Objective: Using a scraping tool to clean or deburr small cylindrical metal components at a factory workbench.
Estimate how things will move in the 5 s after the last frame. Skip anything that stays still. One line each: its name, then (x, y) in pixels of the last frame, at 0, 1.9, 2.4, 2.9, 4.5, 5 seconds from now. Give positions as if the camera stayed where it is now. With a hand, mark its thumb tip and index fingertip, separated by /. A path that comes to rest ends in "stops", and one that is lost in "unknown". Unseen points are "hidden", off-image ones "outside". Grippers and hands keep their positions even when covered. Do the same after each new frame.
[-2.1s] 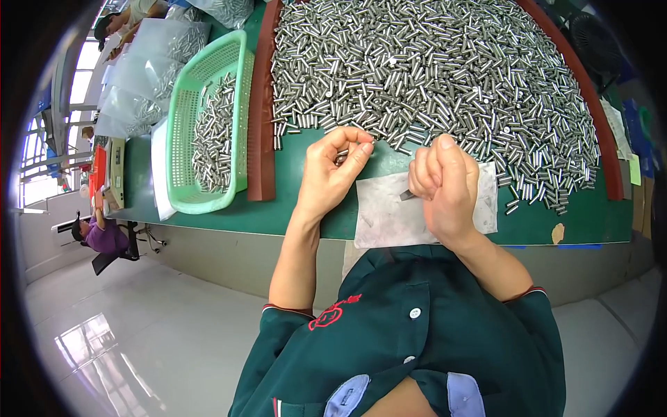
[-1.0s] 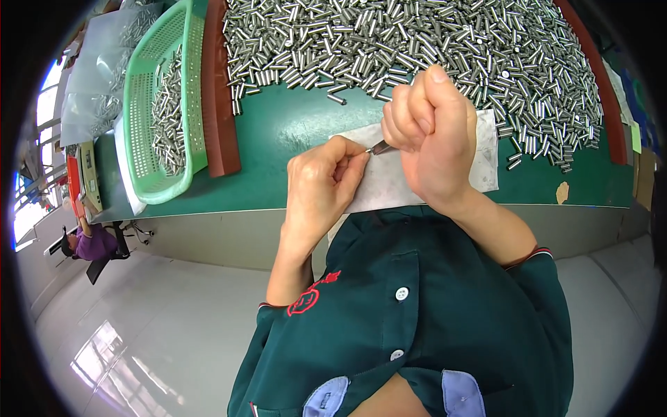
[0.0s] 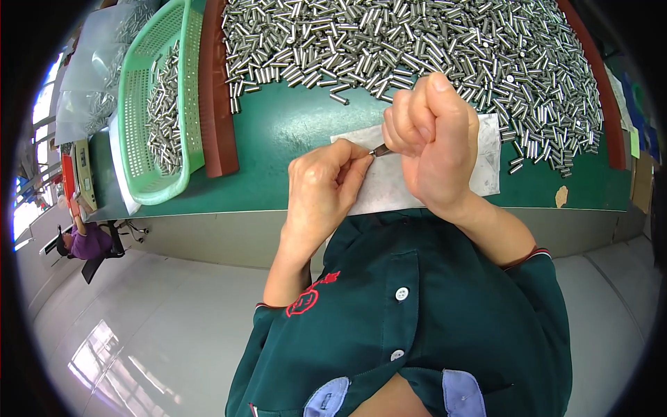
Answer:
small steel pin: (371, 153) (314, 109) hidden hidden hidden hidden
small steel pin: (340, 89) (340, 89) (340, 89) (340, 89) (340, 89) (319, 91)
left hand: (362, 160)/(355, 161) (301, 112)/(320, 95) (301, 110)/(306, 127) (331, 106)/(316, 111) (340, 101)/(331, 93) (308, 95)/(314, 91)

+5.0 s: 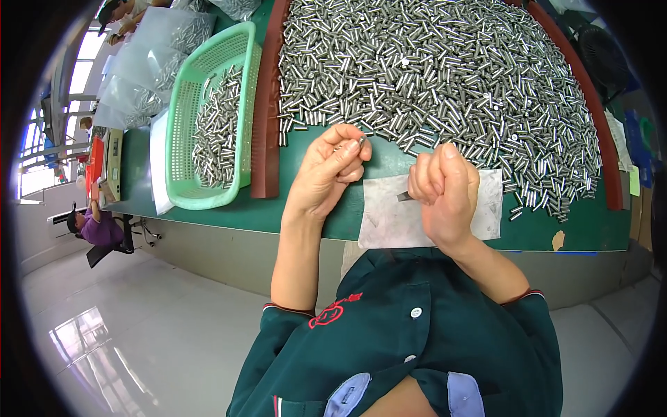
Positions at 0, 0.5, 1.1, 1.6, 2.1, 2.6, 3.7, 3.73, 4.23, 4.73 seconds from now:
left hand: (351, 143)/(356, 141) (349, 139)/(359, 134) (338, 132)/(352, 139) (350, 139)/(351, 136) (346, 141)/(355, 134) (339, 136)/(357, 128) (355, 147)/(346, 144) (353, 147)/(345, 143) (337, 144)/(332, 138) (351, 144)/(358, 139)

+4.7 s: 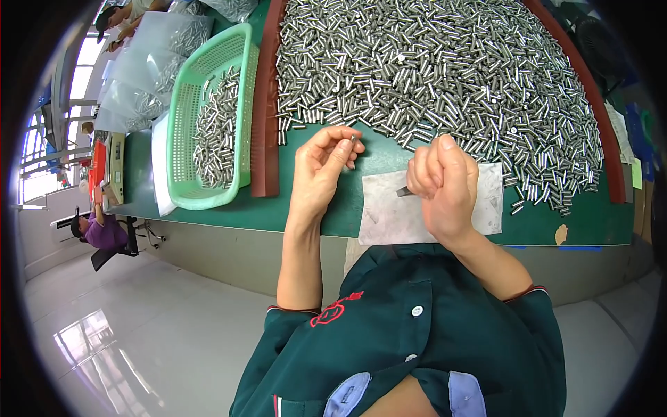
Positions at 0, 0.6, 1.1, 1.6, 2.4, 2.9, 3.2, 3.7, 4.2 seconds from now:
left hand: (349, 141)/(356, 136) (331, 135)/(347, 127) (350, 132)/(343, 128) (339, 129)/(346, 129) (324, 126)/(322, 130) (327, 127)/(334, 128) (322, 129)/(335, 122) (321, 127)/(339, 120) (336, 129)/(329, 125)

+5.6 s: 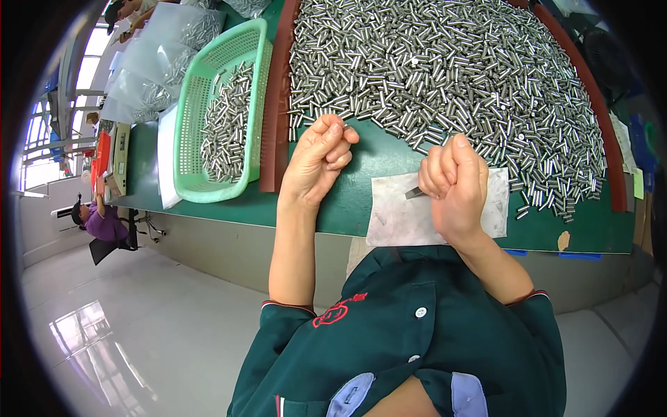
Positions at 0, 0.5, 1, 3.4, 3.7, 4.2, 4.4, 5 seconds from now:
small steel pin: hidden hidden hidden (357, 127) (355, 126) (353, 124) (360, 137) (401, 188)
left hand: (333, 125)/(335, 126) (337, 119)/(335, 121) (330, 118)/(338, 123) (356, 134)/(357, 126) (353, 129)/(358, 125) (350, 126)/(359, 124) (361, 144)/(363, 143) (390, 193)/(386, 192)

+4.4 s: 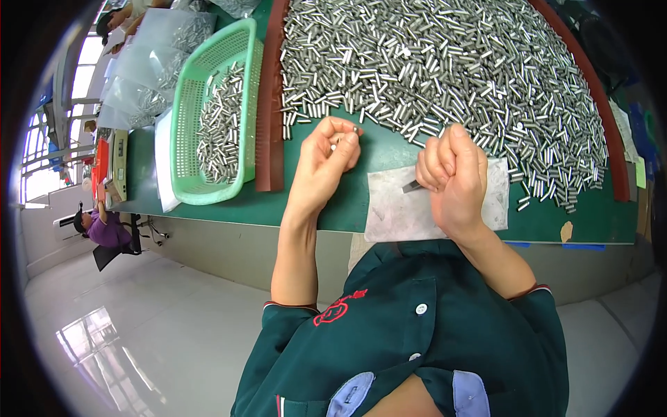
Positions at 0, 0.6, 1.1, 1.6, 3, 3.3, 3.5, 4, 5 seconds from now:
small steel pin: (355, 130) (399, 181) (399, 181) (400, 182) hidden hidden hidden hidden hidden
small steel pin: hidden hidden hidden hidden hidden (342, 117) (356, 127) (352, 133) hidden
left hand: (356, 137)/(358, 136) (388, 186)/(384, 185) (388, 187)/(384, 186) (389, 186)/(385, 187) (330, 114)/(321, 118) (336, 123)/(332, 123) (349, 132)/(351, 129) (345, 132)/(358, 125) (330, 109)/(318, 109)
right hand: (455, 127)/(452, 170) (469, 125)/(460, 167) (464, 124)/(457, 171) (442, 139)/(435, 180) unknown

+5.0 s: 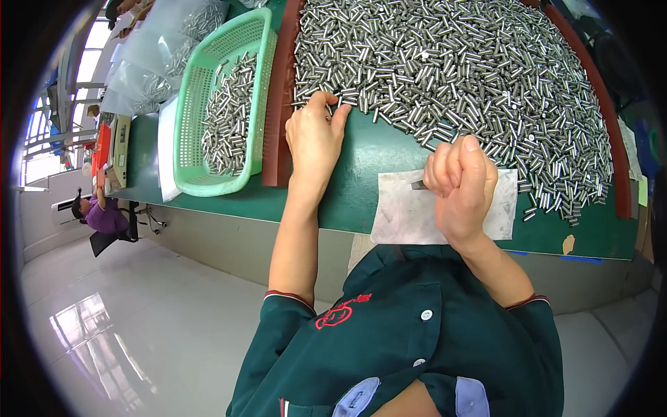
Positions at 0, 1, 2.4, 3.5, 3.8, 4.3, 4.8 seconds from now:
flat metal scraping tool: hidden (420, 185) hidden hidden (423, 191) (420, 191) (420, 199)
small steel pin: hidden hidden (360, 132) (407, 189) (406, 189) (407, 190) (378, 178)
left hand: (343, 108)/(330, 107) (349, 123)/(350, 124) (353, 128)/(366, 131) (396, 193)/(391, 192) (397, 193)/(392, 191) (398, 194)/(393, 194) (372, 177)/(380, 177)

